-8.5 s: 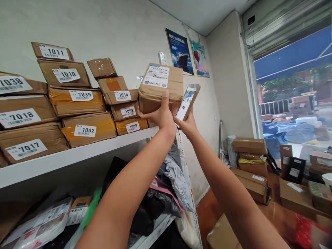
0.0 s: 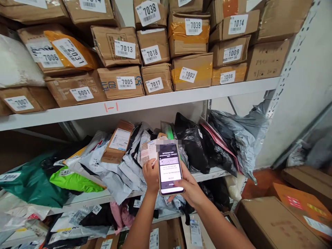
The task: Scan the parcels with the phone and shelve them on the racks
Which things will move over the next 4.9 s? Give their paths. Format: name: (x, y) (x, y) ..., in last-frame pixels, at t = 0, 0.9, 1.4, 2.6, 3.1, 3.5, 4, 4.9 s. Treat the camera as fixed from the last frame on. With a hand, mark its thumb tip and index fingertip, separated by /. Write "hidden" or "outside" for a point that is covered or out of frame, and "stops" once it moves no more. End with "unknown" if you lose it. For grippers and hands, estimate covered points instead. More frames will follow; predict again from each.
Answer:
smartphone: (170, 168) (201, 175) (206, 184) (202, 232) outside outside outside outside
bubble-wrapped flat parcel: hidden (161, 151) (166, 178) (148, 220) (136, 248) outside outside outside
right hand: (173, 182)/(172, 156) (203, 190)/(202, 169) (208, 199)/(205, 174) outside/(201, 215) outside/(204, 234) outside/(204, 241) outside/(203, 246) outside

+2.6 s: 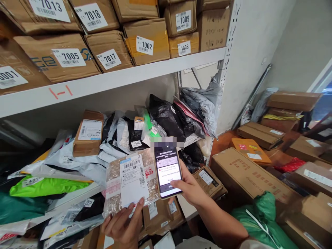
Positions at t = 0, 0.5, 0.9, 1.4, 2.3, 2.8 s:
smartphone: (168, 170) (169, 186) (167, 190) (167, 190) (171, 194) (174, 198)
bubble-wrapped flat parcel: (131, 183) (123, 201) (121, 205) (122, 202) (126, 201) (130, 198)
left hand: (137, 200)/(140, 203) (126, 226)/(132, 233) (121, 232)/(130, 239) (127, 227)/(134, 232) (134, 222)/(139, 229) (136, 221)/(143, 227)
right hand: (169, 184)/(168, 161) (170, 203)/(169, 170) (169, 208)/(167, 173) (169, 210)/(167, 176) (170, 232)/(170, 178) (177, 233)/(173, 178)

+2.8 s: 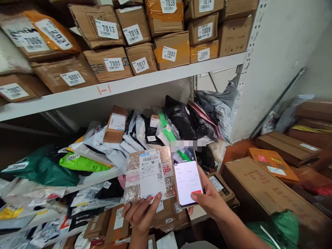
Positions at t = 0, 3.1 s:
smartphone: (187, 176) (155, 199)
bubble-wrapped flat parcel: (149, 176) (138, 166)
left hand: (153, 193)/(159, 198) (145, 198)/(143, 195)
right hand: (189, 198)/(186, 163) (158, 214)/(154, 181)

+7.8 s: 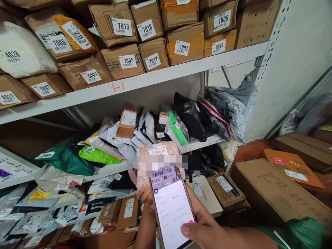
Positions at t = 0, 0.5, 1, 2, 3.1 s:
smartphone: (172, 206) (173, 204) (173, 200) (180, 184) (242, 152)
bubble-wrapped flat parcel: hidden hidden hidden (154, 167) (189, 143)
right hand: (184, 232)/(170, 186) (183, 230)/(169, 182) (180, 223)/(171, 182) (186, 209)/(183, 168) (244, 162)/(248, 146)

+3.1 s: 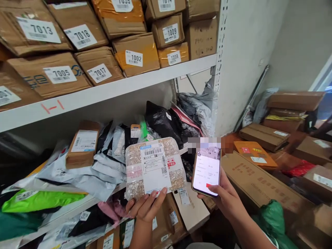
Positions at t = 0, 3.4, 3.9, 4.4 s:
smartphone: (207, 169) hidden (155, 184) (145, 188)
bubble-wrapped flat parcel: (155, 167) outside outside hidden
small flat cardboard box with white label: (83, 145) (115, 166) (130, 170) (131, 176)
left hand: (161, 189)/(164, 194) (108, 136)/(108, 140) (121, 140)/(120, 147) (120, 150)/(120, 158)

